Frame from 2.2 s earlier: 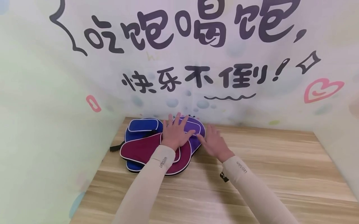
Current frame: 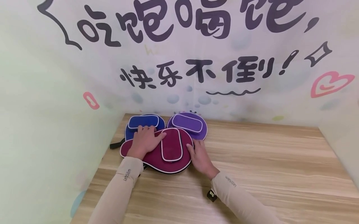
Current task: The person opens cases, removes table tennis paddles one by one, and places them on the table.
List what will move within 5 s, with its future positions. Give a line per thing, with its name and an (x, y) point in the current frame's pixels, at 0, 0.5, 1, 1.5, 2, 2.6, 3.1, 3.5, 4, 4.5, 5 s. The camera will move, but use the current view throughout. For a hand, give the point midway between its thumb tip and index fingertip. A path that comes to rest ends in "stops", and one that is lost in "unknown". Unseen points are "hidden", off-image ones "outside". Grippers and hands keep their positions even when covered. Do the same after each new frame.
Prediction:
maroon paddle case: (162, 150) (165, 154) (182, 156) (212, 165) (226, 172) stops
left hand: (159, 132) (161, 134) (174, 137) (196, 151) (210, 164) (210, 162) (230, 170) stops
right hand: (187, 142) (190, 140) (205, 136) (223, 133) (228, 138) (227, 140) (227, 141) (221, 140) (202, 148) (207, 143) (217, 140)

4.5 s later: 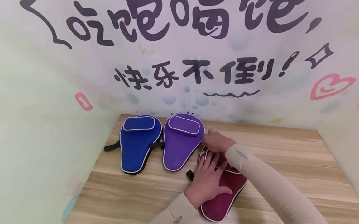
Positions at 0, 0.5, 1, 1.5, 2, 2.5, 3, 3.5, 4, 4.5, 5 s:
maroon paddle case: (222, 179) (223, 179) (223, 178) (223, 178) (223, 173) (223, 167) stops
left hand: (228, 177) (228, 177) (229, 176) (229, 175) (229, 168) unknown
right hand: (204, 145) (215, 142) (227, 144) (236, 147) (244, 148) (251, 157) (249, 174) (238, 191) (228, 213) (208, 209) (207, 200)

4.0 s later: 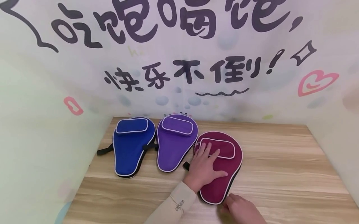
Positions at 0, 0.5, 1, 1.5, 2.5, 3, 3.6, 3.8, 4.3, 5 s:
maroon paddle case: (218, 166) (218, 165) (218, 166) (217, 165) (218, 164) (218, 163) (215, 164) (210, 164) (198, 163) (198, 163)
right hand: (223, 210) (203, 208) (201, 198) (202, 201) (236, 169) (236, 170) (235, 170) (235, 170) (234, 170) (225, 178)

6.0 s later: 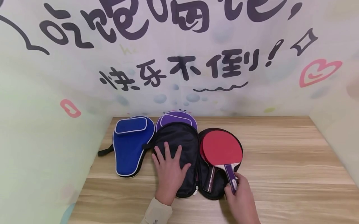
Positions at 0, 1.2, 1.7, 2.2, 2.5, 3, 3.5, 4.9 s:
red paddle with purple handle: (224, 156) (303, 135) (305, 139) (319, 143) stops
dark red paddle with dark handle: (212, 170) (212, 170) (212, 170) (212, 170) (212, 170) (219, 156) (219, 156) (296, 140)
right hand: (231, 178) (311, 152) (315, 159) (300, 159) (255, 164) (213, 178) (213, 181) (304, 159)

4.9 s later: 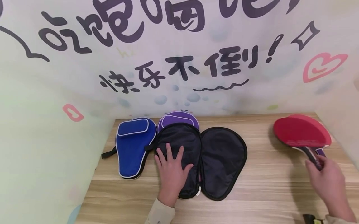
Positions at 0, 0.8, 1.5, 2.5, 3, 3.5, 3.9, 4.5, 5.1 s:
maroon paddle case: hidden hidden (202, 161) (202, 161) (208, 162) (220, 161) (222, 161) (220, 162) (216, 164)
dark red paddle with dark handle: (300, 138) (312, 133) (309, 135) stops
right hand: (310, 158) (317, 153) (314, 156) (245, 147) (244, 147) (246, 146) (248, 142) (242, 145) (229, 127)

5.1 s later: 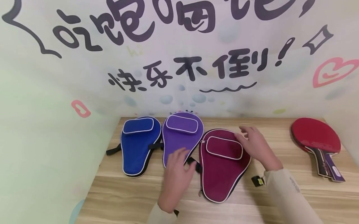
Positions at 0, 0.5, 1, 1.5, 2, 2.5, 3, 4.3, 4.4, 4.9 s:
purple paddle case: (181, 138) (180, 138) (179, 138) (179, 136) (188, 134) (215, 155) (222, 165) (222, 166) (222, 166) (221, 168)
left hand: (192, 156) (176, 148) (178, 150) (180, 150) (193, 154) (219, 182) (224, 189) (231, 172) unknown
right hand: (235, 130) (201, 117) (190, 121) (191, 119) (206, 115) (232, 133) (237, 144) (235, 140) (231, 136) (198, 134)

